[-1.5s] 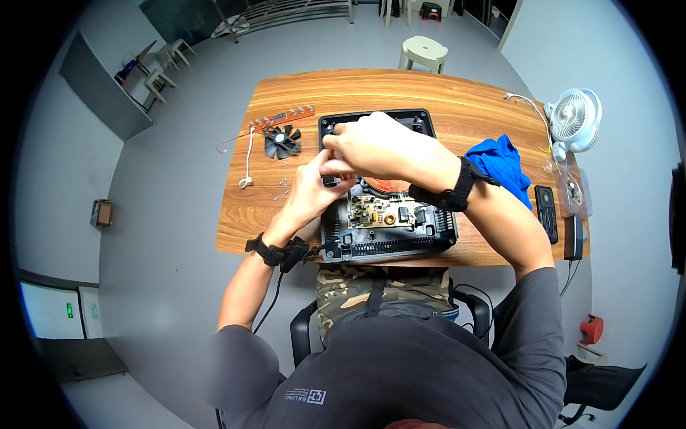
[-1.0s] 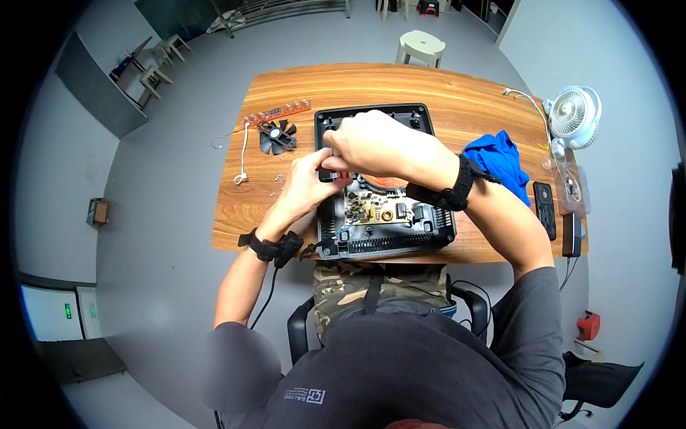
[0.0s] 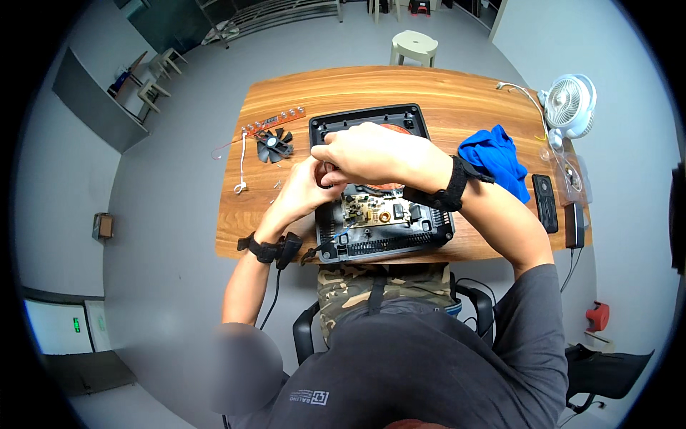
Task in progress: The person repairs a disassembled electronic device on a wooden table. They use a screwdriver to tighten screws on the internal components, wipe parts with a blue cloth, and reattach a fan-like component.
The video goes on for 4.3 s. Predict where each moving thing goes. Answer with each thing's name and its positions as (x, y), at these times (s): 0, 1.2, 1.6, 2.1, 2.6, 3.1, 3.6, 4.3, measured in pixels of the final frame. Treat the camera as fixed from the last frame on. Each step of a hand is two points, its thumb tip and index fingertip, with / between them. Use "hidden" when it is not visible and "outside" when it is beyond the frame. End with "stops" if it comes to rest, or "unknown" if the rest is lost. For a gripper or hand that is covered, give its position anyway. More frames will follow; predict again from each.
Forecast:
red-handled screwdriver: (328, 172) (421, 141) (475, 180) (459, 183) stops
round copper induction coil: (377, 159) (377, 159) (377, 159) (377, 159) (377, 159) (386, 156) (387, 158) (385, 186)
left hand: (344, 187)/(337, 172) (382, 161)/(377, 153) (384, 166)/(378, 154) (337, 190)/(334, 181) (339, 174)/(341, 174) (354, 172)/(352, 164) (356, 174)/(352, 163) (356, 196)/(351, 213)
right hand: (328, 179)/(332, 162) (374, 141)/(389, 112) (455, 147)/(463, 146) (441, 161)/(452, 154) (448, 156)/(466, 151) (409, 143)/(417, 137) (409, 141)/(414, 135) (401, 158)/(404, 154)

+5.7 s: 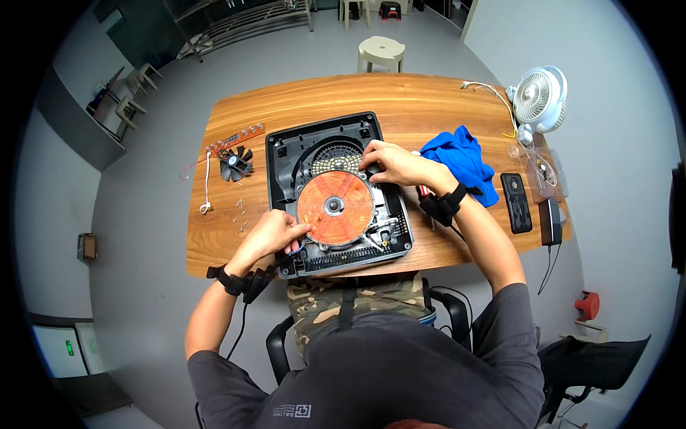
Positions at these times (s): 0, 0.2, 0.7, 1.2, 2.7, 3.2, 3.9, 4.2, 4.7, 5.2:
left hand: (309, 227)/(298, 241) (308, 229)/(296, 243) (309, 230)/(296, 245) (310, 232)/(297, 246) (246, 213)/(242, 209) (250, 214)/(247, 212) (241, 204)/(238, 200) (240, 201)/(236, 199) (233, 202)/(232, 199) (233, 207)/(232, 204)
right hand: (372, 181)/(362, 168) (369, 184)/(360, 174) (371, 186)/(366, 180) (371, 186)/(365, 179) (417, 164)/(423, 147) stops

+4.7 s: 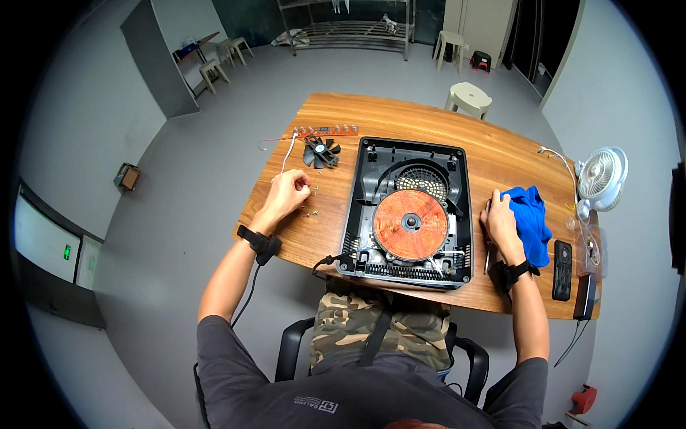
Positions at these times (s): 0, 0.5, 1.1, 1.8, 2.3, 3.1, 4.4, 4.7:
red-handled screwdriver: (488, 235) (488, 236) (489, 237) (489, 238) (488, 239) (490, 237) (501, 177) (432, 199)
small metal screw: hidden hidden hidden hidden hidden (306, 212) (362, 223) (390, 230)
left hand: (306, 187)/(305, 184) (304, 191)/(304, 188) (300, 193)/(302, 188) (304, 199)/(305, 193) (306, 220)/(306, 212) (301, 213)/(302, 209) (357, 226)/(357, 221) (385, 233)/(388, 222)
right hand: (485, 210)/(495, 196) (487, 209)/(494, 196) (488, 208)/(495, 195) (487, 210)/(496, 193) (488, 206)/(495, 195) (486, 210)/(498, 200) (495, 162)/(516, 149) (420, 185)/(448, 158)

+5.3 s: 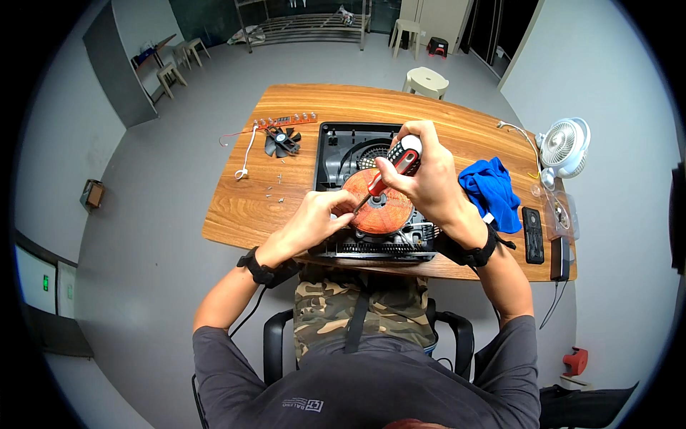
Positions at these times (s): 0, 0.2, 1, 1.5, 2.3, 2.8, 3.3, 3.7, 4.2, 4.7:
red-handled screwdriver: (388, 174) (389, 174) (386, 182) (391, 191) (375, 200) (363, 204) (361, 208) (363, 201) (354, 195) hidden
left hand: (352, 216)/(356, 204) (353, 216)/(356, 205) (355, 228)/(357, 210) (354, 240)/(363, 209) (355, 241)/(359, 214) (354, 240)/(357, 218) (364, 225)/(359, 205) (367, 215)/(362, 207) (365, 211)/(363, 186) (357, 212)/(355, 180)
right hand: (376, 164)/(400, 136) (377, 164)/(400, 135) (379, 177)/(394, 143) (386, 188)/(402, 152) (365, 206)/(375, 165) (360, 200)/(373, 181) (344, 190)/(377, 188) (366, 199)/(369, 183) (355, 191)/(363, 174) (341, 197)/(368, 183)

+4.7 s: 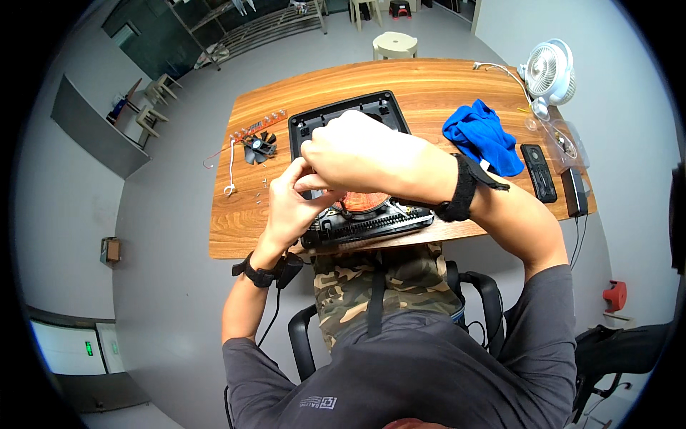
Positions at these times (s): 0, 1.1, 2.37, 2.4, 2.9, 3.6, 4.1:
left hand: (337, 194)/(326, 164) (337, 196)/(328, 179) (332, 198)/(330, 186) (331, 198)/(329, 187) (333, 201)/(336, 192) (332, 196)/(326, 183) (342, 203)/(339, 189)
right hand: (309, 185)/(335, 163) (308, 176)/(319, 164) (304, 176)/(328, 161) (301, 177)/(327, 162) (307, 184)/(331, 169) (307, 187)/(325, 170) (315, 184)/(331, 168)

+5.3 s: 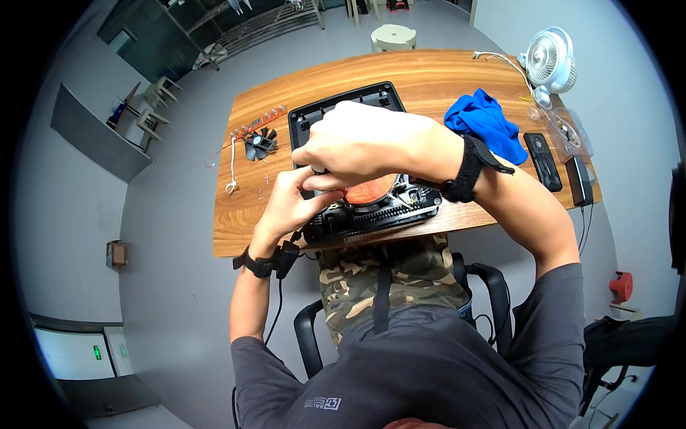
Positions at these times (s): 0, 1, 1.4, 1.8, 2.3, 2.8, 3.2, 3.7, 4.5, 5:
red-handled screwdriver: (330, 180) hidden hidden (328, 186) (315, 175) (328, 148) (332, 149) (333, 150) (337, 149) (333, 137)
left hand: (337, 198)/(334, 184) (338, 195)/(330, 184) (330, 201)/(329, 192) (306, 174)/(311, 159) (257, 178)/(257, 172) (265, 172)/(264, 167) (270, 175)/(268, 170) (267, 173)/(268, 169) (262, 176)/(261, 170) (263, 166)/(262, 163)
right hand: (315, 176)/(326, 155) (308, 176)/(334, 155) (308, 175)/(336, 161) (314, 180)/(330, 156) (303, 183)/(324, 158) (311, 139)/(340, 117) (316, 139)/(344, 118) (318, 139)/(347, 119) (321, 137)/(349, 119) (319, 122)/(350, 108)

